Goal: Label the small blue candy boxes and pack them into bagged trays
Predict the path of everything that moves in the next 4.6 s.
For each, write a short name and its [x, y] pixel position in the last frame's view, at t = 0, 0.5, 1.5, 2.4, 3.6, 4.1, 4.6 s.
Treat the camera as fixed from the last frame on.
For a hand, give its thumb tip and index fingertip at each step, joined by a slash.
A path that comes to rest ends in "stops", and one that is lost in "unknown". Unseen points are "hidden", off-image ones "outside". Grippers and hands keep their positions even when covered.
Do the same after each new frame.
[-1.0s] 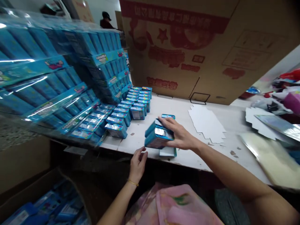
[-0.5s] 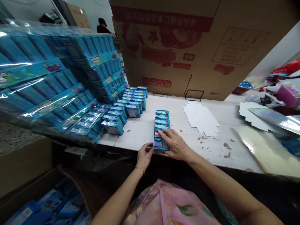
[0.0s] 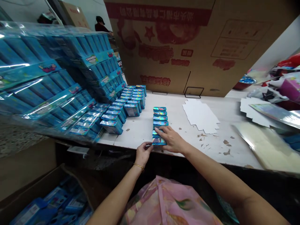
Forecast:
bunch of small blue candy boxes: [159, 136] [160, 135] [166, 145] [168, 148] stops
blue display tray of candy boxes: [160, 127] [160, 126] [168, 137] stops
clear plastic bag: hidden hidden [257, 140] [186, 137] [160, 121] [170, 125] [165, 133]
clear plastic bag: hidden hidden hidden hidden [250, 141] [267, 145] hidden
left hand: [153, 146]/[152, 143] [148, 127]/[148, 124] [165, 130]/[160, 128] [189, 134]/[187, 135] [156, 128]/[152, 130] [172, 129]/[169, 127] [164, 151]/[159, 136]
right hand: [160, 147]/[154, 130] [165, 140]/[162, 125] [260, 148]/[264, 149] [187, 135]/[188, 139] [241, 144]/[238, 139] [187, 136]/[184, 131] [166, 146]/[173, 150]

